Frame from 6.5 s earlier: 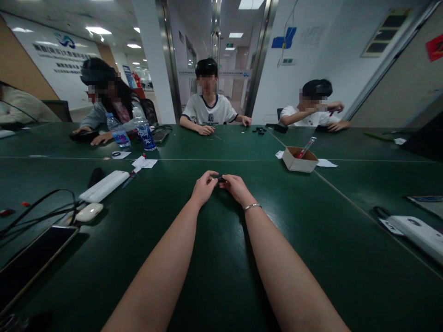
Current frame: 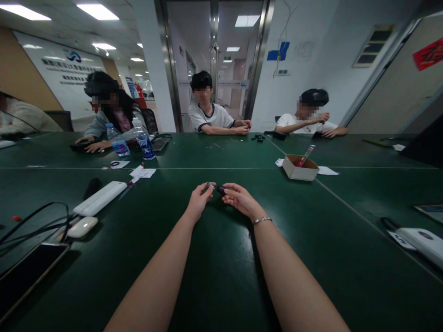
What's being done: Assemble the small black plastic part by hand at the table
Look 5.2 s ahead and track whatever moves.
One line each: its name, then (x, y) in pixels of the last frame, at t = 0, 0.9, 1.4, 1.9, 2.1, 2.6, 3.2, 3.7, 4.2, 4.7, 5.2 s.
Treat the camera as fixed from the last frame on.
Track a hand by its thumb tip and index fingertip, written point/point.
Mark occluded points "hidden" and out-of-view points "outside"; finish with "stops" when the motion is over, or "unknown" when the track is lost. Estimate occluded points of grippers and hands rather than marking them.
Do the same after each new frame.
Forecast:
left hand: (215, 188)/(214, 185) (215, 191)/(214, 193) (215, 189)/(212, 197) (211, 185)/(208, 201) (209, 185)/(207, 201) (215, 191)/(214, 195) (212, 189)/(215, 187) stops

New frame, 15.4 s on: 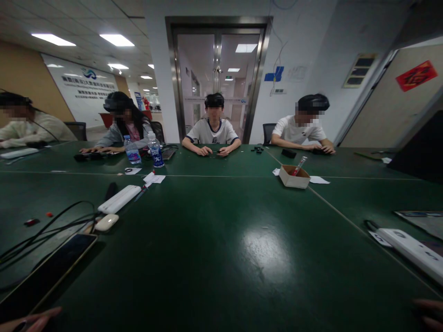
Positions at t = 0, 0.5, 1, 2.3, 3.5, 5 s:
small black plastic part: hidden (257, 210) (224, 196) (220, 196) stops

